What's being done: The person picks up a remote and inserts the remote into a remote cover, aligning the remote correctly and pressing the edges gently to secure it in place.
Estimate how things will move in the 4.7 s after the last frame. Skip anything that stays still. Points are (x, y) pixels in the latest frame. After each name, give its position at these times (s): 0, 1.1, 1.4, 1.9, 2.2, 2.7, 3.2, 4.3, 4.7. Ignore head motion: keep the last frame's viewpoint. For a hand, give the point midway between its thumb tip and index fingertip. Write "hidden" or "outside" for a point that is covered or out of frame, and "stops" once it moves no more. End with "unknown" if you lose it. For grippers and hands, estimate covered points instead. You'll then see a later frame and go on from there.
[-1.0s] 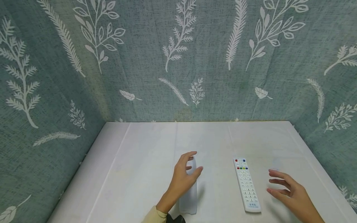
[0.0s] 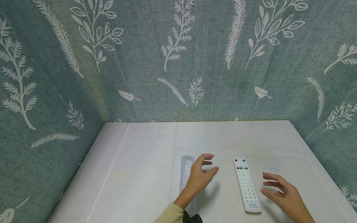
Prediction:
white remote control: (247, 185) (247, 185) (246, 184) (247, 185) (246, 186) (245, 184) (241, 181) (242, 173) (239, 171)
left hand: (211, 161) (228, 167) (232, 170) (233, 172) (234, 173) (232, 173) (228, 172) (228, 164) (226, 164)
right hand: (255, 178) (245, 182) (244, 182) (243, 181) (243, 182) (242, 180) (238, 177) (242, 171) (242, 169)

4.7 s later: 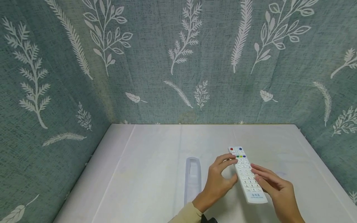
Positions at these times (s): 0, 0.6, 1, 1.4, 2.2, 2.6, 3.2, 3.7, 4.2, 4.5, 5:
white remote control: (246, 173) (241, 171) (238, 168) (234, 167) (223, 155) (217, 151) (209, 146) (204, 144) (200, 143) (199, 144) (198, 146)
left hand: (232, 167) (228, 165) (224, 164) (219, 162) (212, 157) (206, 154) (199, 149) (195, 147) (191, 145) stops
right hand: (248, 172) (243, 171) (238, 168) (233, 165) (223, 157) (217, 153) (210, 147) (206, 144) (202, 142) (201, 143) (199, 143)

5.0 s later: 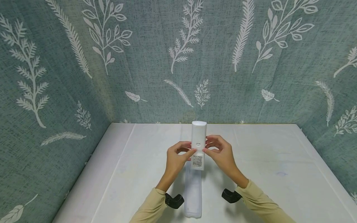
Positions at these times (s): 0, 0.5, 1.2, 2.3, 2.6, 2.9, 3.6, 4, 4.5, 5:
white remote control: (198, 146) (197, 148) (196, 150) (193, 151) (192, 151) (192, 151) (190, 151) (189, 150) (191, 150) (193, 152)
left hand: (190, 146) (189, 147) (188, 149) (184, 150) (183, 150) (183, 150) (181, 151) (180, 151) (182, 150) (183, 154)
right hand: (200, 143) (198, 145) (197, 146) (193, 154) (192, 158) (190, 163) (191, 174) (193, 174) (192, 165) (192, 161)

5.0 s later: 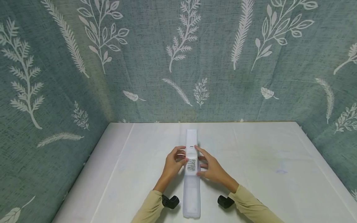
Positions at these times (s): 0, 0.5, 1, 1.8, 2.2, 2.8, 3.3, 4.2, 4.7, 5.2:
left hand: (182, 153) (182, 161) (183, 161) (182, 160) (183, 160) (183, 159) (184, 159) stops
right hand: (191, 160) (192, 160) (192, 159) (192, 158) (192, 158) (193, 157) (194, 156) stops

